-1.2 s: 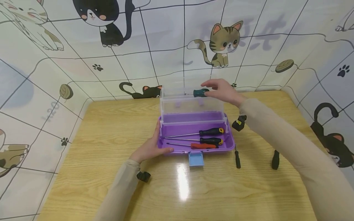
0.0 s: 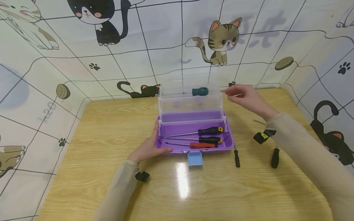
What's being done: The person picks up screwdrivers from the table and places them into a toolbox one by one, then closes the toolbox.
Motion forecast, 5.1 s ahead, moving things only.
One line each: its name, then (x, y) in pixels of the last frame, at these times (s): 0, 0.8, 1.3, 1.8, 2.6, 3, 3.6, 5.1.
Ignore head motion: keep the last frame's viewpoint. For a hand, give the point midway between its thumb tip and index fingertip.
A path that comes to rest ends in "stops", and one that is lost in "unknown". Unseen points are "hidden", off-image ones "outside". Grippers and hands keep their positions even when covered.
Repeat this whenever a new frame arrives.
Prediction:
long slim black screwdriver: (262, 123) (262, 123) (262, 123) (262, 123) (262, 123) (262, 123) (262, 123) (276, 128)
right hand: (229, 95) (248, 100) (258, 105) (263, 108) (268, 112) (271, 114) (276, 118) (281, 129)

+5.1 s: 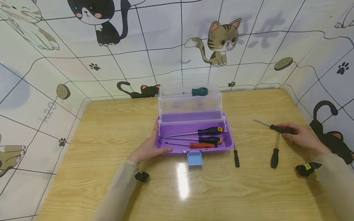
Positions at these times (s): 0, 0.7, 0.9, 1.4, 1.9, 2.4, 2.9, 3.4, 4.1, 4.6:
long slim black screwdriver: (274, 128) (276, 126) (276, 126) (273, 125) (268, 122) (262, 122) (256, 122) (253, 120) (247, 118) (248, 117)
right hand: (281, 129) (283, 127) (283, 126) (280, 125) (275, 124) (269, 122) (264, 121) (260, 120) (255, 118) (255, 117)

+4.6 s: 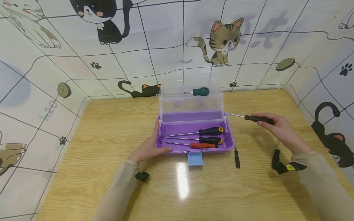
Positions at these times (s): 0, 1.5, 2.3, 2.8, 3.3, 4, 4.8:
long slim black screwdriver: (249, 118) (227, 114) (213, 113) (206, 113) (200, 113) (198, 118) (198, 118)
right hand: (257, 118) (234, 113) (221, 113) (214, 112) (207, 112) (207, 114) (227, 111)

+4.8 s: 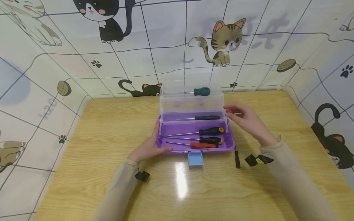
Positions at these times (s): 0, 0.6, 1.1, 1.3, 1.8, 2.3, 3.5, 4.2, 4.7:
tiny black screwdriver: (237, 157) (237, 157) (237, 157) (237, 157) (237, 157) (237, 156) (239, 150) (241, 140) (243, 133)
right hand: (228, 111) (236, 121) (238, 133) (238, 139) (239, 148) (238, 153) (241, 150) (245, 141) (246, 134)

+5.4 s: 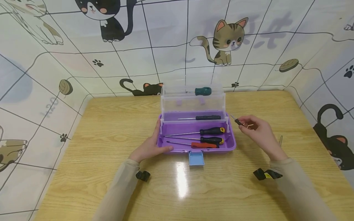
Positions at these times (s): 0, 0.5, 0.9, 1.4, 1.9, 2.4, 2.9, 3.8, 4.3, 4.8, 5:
tiny black screwdriver: (238, 122) (236, 119) (236, 122) (236, 122) (234, 117) (229, 110) (224, 101) (217, 85) (209, 80) (205, 80) (205, 84)
right hand: (241, 123) (238, 119) (238, 122) (238, 123) (236, 117) (231, 110) (227, 101) (220, 85) (213, 80) (209, 80) (209, 79)

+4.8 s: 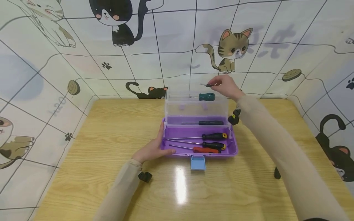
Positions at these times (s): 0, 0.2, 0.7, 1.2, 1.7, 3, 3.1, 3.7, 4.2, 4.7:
right hand: (213, 85) (213, 85) (220, 87) (227, 93) (235, 104) (263, 122) (266, 124) (274, 137) (284, 148) (288, 160)

